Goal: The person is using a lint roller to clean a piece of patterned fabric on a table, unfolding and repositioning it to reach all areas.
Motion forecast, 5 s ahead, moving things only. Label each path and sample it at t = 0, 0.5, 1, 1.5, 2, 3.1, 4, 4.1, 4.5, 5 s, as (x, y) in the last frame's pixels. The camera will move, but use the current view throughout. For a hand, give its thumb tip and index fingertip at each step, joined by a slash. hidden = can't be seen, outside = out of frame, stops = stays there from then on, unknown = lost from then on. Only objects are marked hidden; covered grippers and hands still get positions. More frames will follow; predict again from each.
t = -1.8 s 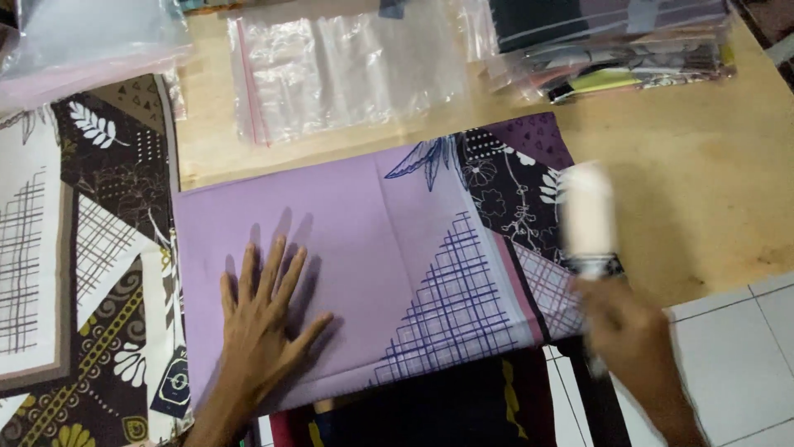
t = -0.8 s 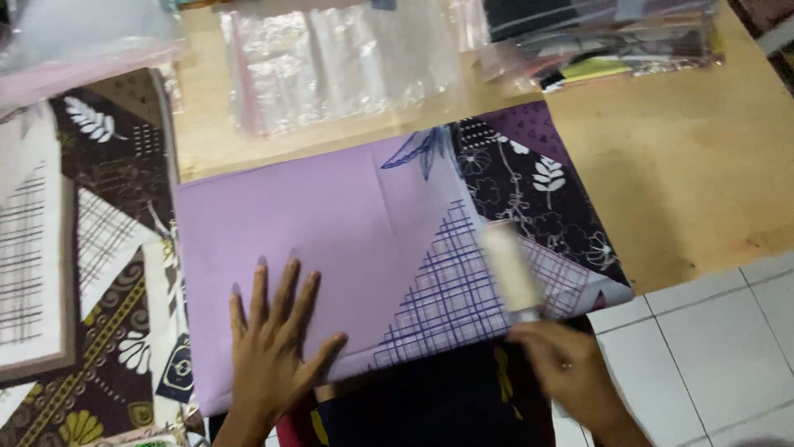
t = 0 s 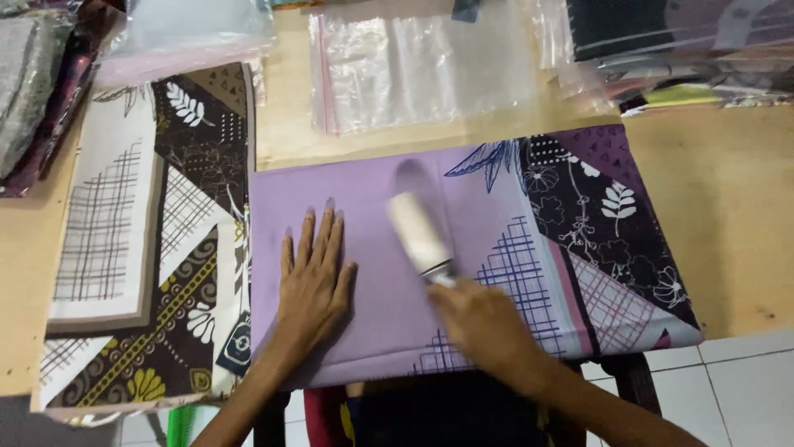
white lint roller: (432, 258) (560, 244) (666, 271) (659, 311) (448, 253) (376, 332) (550, 319) (540, 321) (626, 242) (572, 174)
left hand: (354, 264)/(341, 214) (365, 269)/(340, 214) (367, 271)/(342, 216) (367, 272)/(340, 217) (335, 177)/(356, 176) (269, 219)/(290, 194) (346, 294)/(327, 238) (347, 294)/(327, 238) (362, 270)/(339, 219) (382, 213)/(371, 159)
right hand: (438, 300)/(433, 298) (548, 309)/(541, 305) (644, 317)/(634, 302) (642, 358)/(633, 340) (484, 282)/(491, 249) (396, 386)/(380, 390) (554, 379)/(541, 359) (556, 379)/(542, 357) (616, 300)/(608, 281) (571, 216)/(562, 205)

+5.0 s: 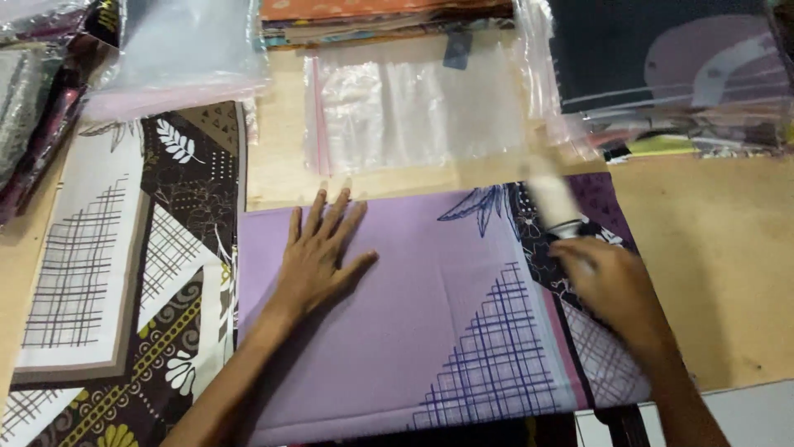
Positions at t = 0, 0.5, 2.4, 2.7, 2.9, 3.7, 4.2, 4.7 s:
white lint roller: (562, 220) (511, 245) (536, 221) (537, 219) (537, 218) (484, 240) (496, 279) (565, 301)
left hand: (374, 257)/(364, 202) (411, 338)/(421, 301) unknown
right hand: (562, 261)/(553, 250) (523, 290)/(516, 274) (540, 256)/(529, 253) (542, 256)/(529, 252) (542, 256)/(529, 252) (499, 285)/(488, 280) (518, 323)/(506, 307) (564, 361)/(552, 342)

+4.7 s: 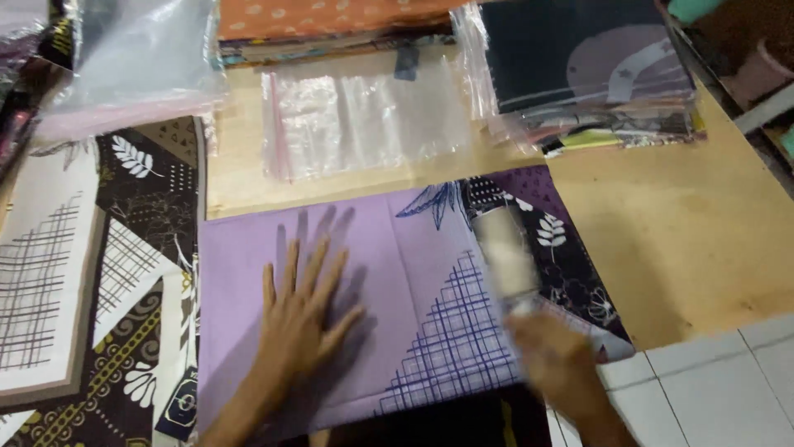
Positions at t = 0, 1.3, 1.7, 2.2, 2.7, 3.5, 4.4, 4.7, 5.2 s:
white lint roller: (515, 281) (559, 315) (404, 358) (526, 282) (270, 297) (294, 409) (283, 200) (398, 270) (528, 217)
left hand: (358, 304)/(337, 240) (304, 303)/(284, 258) (302, 331)/(289, 282) (274, 277)/(278, 246) (251, 204)/(274, 199) (236, 204)/(264, 197) (310, 329)/(310, 291) (299, 249)/(291, 205) (302, 254)/(292, 206)
right hand: (518, 336)/(506, 320) (557, 376)/(541, 365) (421, 416)/(410, 401) (532, 335)/(528, 316) (311, 302)/(303, 291) (333, 375)/(312, 371) (320, 235)/(313, 225) (431, 309)/(417, 301) (531, 262)/(520, 257)

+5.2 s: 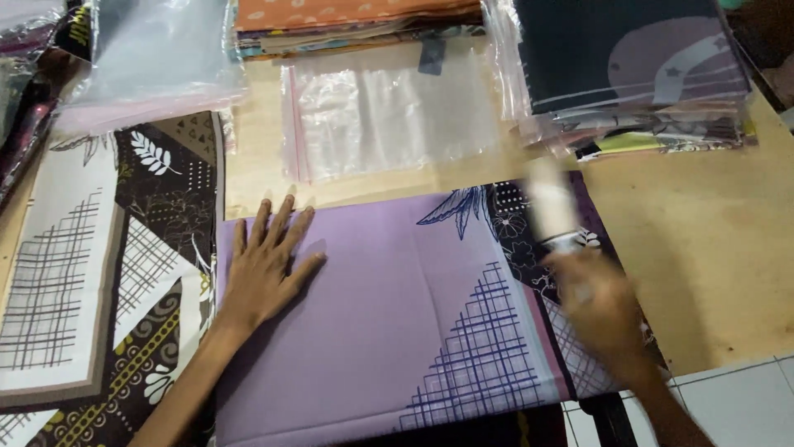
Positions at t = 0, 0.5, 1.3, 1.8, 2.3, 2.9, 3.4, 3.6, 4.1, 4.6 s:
white lint roller: (558, 223) (623, 236) (547, 344) (549, 334) (471, 366) (574, 305) (565, 251) (504, 244) (582, 210) (551, 217)
left hand: (320, 257)/(311, 207) (320, 256)/(311, 208) (345, 303)/(359, 243) unknown
right hand: (560, 272)/(547, 265) (604, 281)/(594, 271) (567, 408)/(548, 396) (558, 409)/(548, 384) (499, 430)/(485, 421) (576, 375)/(566, 361) (567, 303)/(558, 290) (518, 297)/(509, 281) (582, 248)/(572, 240) (555, 255)/(543, 246)

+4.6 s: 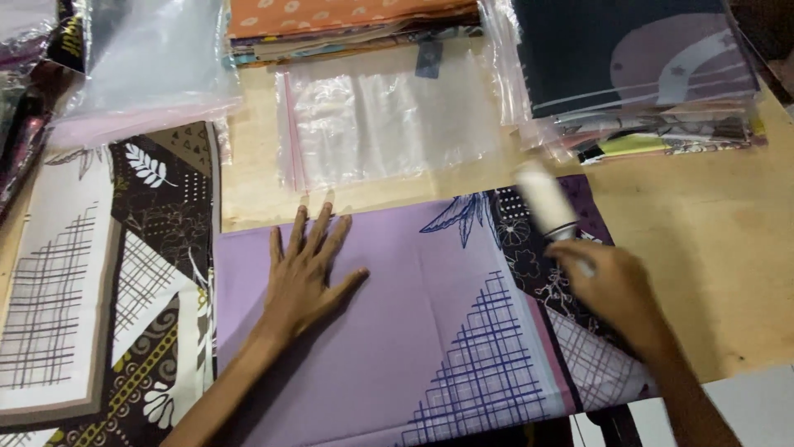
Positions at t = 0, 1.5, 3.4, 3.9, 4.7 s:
white lint roller: (556, 219) (473, 77) (473, 77) (473, 77) (485, 78)
purple patterned fabric: (426, 317) (433, 318) (428, 184) (412, 219) (407, 236)
left hand: (369, 269)/(349, 217) (245, 235)/(247, 229) outside (197, 88)/(210, 98) (209, 118)/(222, 122)
right hand: (561, 263)/(549, 254) (534, 193)/(538, 178) outside (545, 52)/(543, 49) (458, 93)/(493, 50)

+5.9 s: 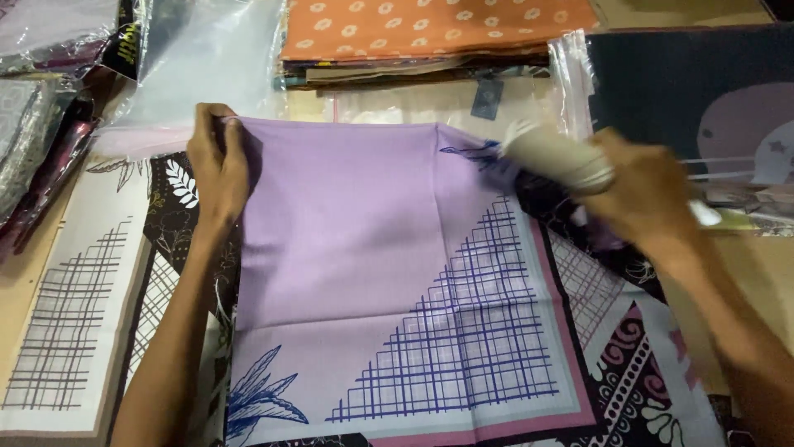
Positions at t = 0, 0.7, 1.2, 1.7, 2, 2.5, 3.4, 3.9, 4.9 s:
white lint roller: (593, 171) (598, 59) (691, 117) outside outside outside (571, 337) (493, 385) (680, 379)
purple patterned fabric: (453, 304) (457, 288) (455, 298) (454, 299) (455, 295) (454, 306) (449, 322) stops
left hand: (228, 122)/(234, 122) (257, 103)/(256, 111) (302, 235)/(277, 193) outside outside outside (443, 375)/(437, 283) (440, 386)/(440, 289) (439, 400)/(441, 297)
right hand: (575, 195)/(590, 147) (591, 81)/(586, 27) (641, 169)/(711, 109) outside outside outside (590, 385)/(583, 370) (509, 438)/(506, 416) (676, 428)/(698, 413)

